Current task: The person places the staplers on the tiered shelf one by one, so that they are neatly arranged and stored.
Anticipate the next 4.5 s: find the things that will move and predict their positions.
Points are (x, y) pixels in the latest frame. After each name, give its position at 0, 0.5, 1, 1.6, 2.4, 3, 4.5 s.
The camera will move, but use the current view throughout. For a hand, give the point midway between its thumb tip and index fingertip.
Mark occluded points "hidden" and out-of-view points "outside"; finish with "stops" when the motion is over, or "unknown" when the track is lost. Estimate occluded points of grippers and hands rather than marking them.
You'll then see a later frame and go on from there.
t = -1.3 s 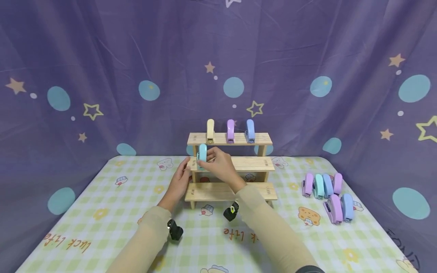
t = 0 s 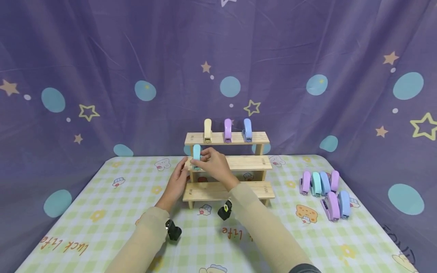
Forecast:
right hand: (191, 157) (192, 156) (199, 159) (228, 161) (285, 164) (298, 170) (300, 189)

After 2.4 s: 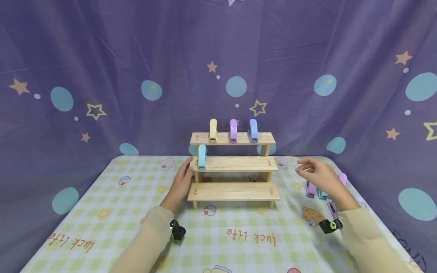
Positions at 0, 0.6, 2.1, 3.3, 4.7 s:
purple mini stapler: (311, 189) (311, 189) (311, 183) (309, 182) (278, 161)
right hand: (291, 166) (304, 172) (306, 191) (304, 191) (274, 167)

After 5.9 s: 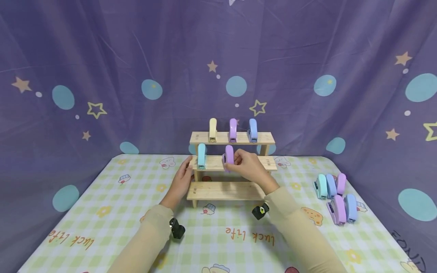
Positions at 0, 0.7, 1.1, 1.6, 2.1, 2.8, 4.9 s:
right hand: (225, 164) (218, 162) (217, 162) (217, 162) (218, 159) (245, 166) unknown

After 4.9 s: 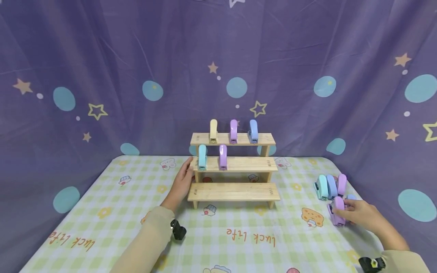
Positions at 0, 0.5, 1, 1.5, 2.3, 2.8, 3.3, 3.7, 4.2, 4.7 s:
purple mini stapler: hidden (337, 211) (336, 211) (331, 204) (305, 180) (280, 168) (260, 160) (249, 158) (244, 157) (242, 157)

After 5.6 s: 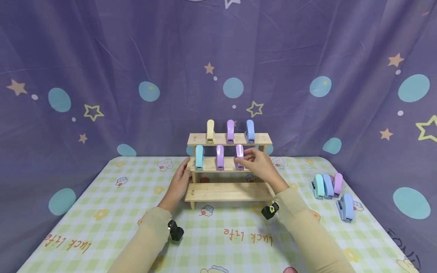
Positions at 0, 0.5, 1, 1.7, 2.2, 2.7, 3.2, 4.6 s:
right hand: (235, 156) (245, 159) (265, 167) (315, 184) (344, 192) (345, 200) (344, 206) (341, 203)

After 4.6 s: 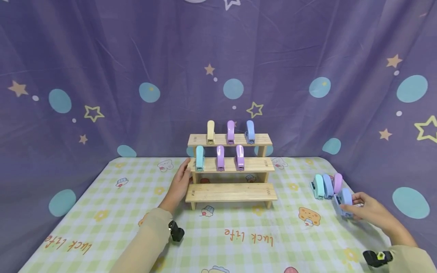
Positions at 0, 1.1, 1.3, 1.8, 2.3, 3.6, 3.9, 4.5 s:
blue mini stapler: (343, 202) (302, 176) (293, 170) (274, 161) (264, 158) stops
right hand: (341, 203) (298, 179) (289, 174) (270, 163) (259, 158) stops

